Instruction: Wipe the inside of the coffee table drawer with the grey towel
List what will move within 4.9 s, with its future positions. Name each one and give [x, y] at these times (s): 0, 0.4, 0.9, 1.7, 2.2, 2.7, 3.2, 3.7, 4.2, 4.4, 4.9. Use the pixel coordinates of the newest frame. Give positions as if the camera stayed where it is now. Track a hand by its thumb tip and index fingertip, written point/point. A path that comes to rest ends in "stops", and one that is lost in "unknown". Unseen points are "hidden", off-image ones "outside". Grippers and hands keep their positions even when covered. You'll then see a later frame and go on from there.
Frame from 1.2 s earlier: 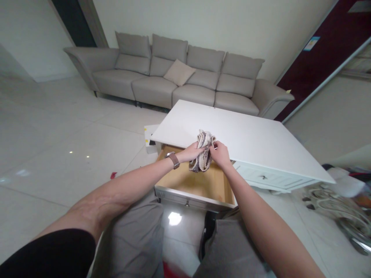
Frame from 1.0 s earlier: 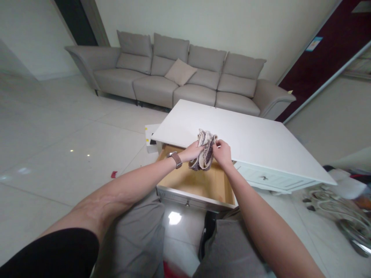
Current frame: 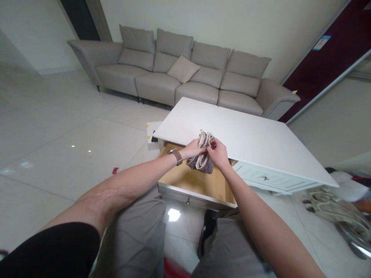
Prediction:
grey patterned towel: [202, 153] [205, 149] [206, 150] [207, 151] [207, 152] [206, 152] [201, 155] [199, 156] [199, 157] [199, 157] [192, 154]
left hand: [206, 151]/[210, 144] [208, 146]/[210, 141] [209, 146]/[212, 141] [210, 145]/[213, 138] [208, 147]/[212, 142] [208, 146]/[211, 141] [207, 151]/[207, 143] [202, 150]/[206, 146] [202, 151]/[205, 147] [203, 151]/[206, 147] [193, 149]/[197, 147]
right hand: [209, 147]/[209, 145] [211, 144]/[214, 144] [212, 145]/[215, 144] [213, 144]/[215, 143] [215, 142]/[218, 144] [211, 141]/[212, 144] [207, 142]/[207, 146] [204, 145]/[205, 149] [203, 147]/[205, 150] [203, 147]/[205, 150] [205, 157]/[206, 160]

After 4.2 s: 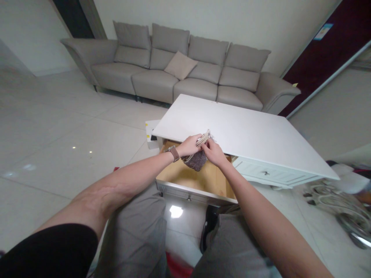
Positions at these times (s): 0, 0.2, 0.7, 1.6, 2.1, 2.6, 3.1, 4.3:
grey patterned towel: [198, 154] [198, 154] [191, 151] [186, 169] [176, 157] [175, 157] [176, 157] [215, 174]
left hand: [201, 147]/[204, 144] [202, 148]/[205, 144] [192, 146]/[196, 144] [188, 184]/[192, 165] [181, 169]/[177, 153] [176, 164]/[176, 153] [175, 166]/[177, 153] [217, 181]/[221, 176]
right hand: [202, 143]/[204, 147] [202, 144]/[204, 147] [204, 154]/[205, 157] [214, 203]/[211, 194] [214, 196]/[211, 197] stops

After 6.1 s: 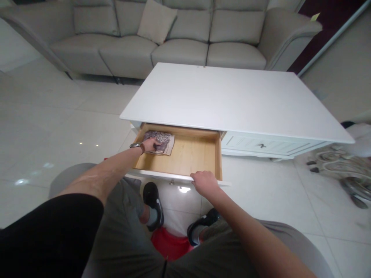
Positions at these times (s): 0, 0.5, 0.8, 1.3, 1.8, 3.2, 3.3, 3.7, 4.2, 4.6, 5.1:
grey patterned towel: [159, 143] [166, 143] [191, 144] [204, 150] [202, 163] [160, 140] [160, 140] [173, 142] [204, 146] [203, 153] [198, 160]
left hand: [155, 151]/[160, 144] [163, 149]/[170, 144] [189, 151]/[195, 146] [205, 157]/[206, 155] [199, 170]/[196, 170] [158, 149]/[163, 139] [158, 148]/[163, 139] [172, 151]/[177, 141] [205, 154]/[209, 148] [202, 163]/[207, 158] [195, 169]/[191, 168]

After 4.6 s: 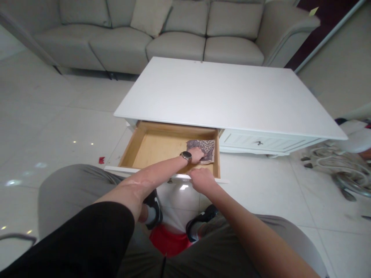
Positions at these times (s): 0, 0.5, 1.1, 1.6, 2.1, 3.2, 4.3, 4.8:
grey patterned towel: [201, 151] [195, 158] [152, 156] [155, 146] [152, 131] [151, 132] [205, 137] [183, 135]
left hand: [200, 161]/[205, 156] [192, 167]/[188, 166] [149, 166]/[153, 157] [157, 151]/[160, 144] [161, 129]/[145, 121] [162, 130]/[146, 123] [213, 136]/[207, 126] [192, 132]/[183, 125]

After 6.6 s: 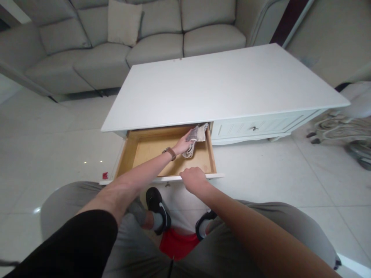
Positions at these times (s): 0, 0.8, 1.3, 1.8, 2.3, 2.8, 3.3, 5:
grey patterned towel: [195, 140] [208, 150] [208, 135] [209, 133] [211, 145] [206, 154] [180, 153] hidden
left hand: [195, 141]/[194, 130] [205, 158]/[215, 146] [206, 147]/[207, 130] [207, 141]/[211, 126] [208, 152]/[216, 147] [199, 158]/[212, 146] [178, 166]/[187, 147] unknown

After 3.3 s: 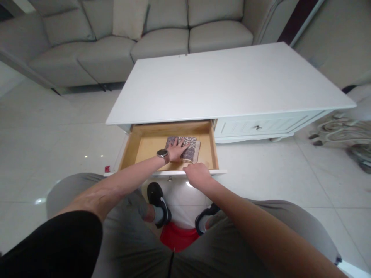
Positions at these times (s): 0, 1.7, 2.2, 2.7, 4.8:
grey patterned towel: [183, 149] hidden [132, 147] hidden [126, 150]

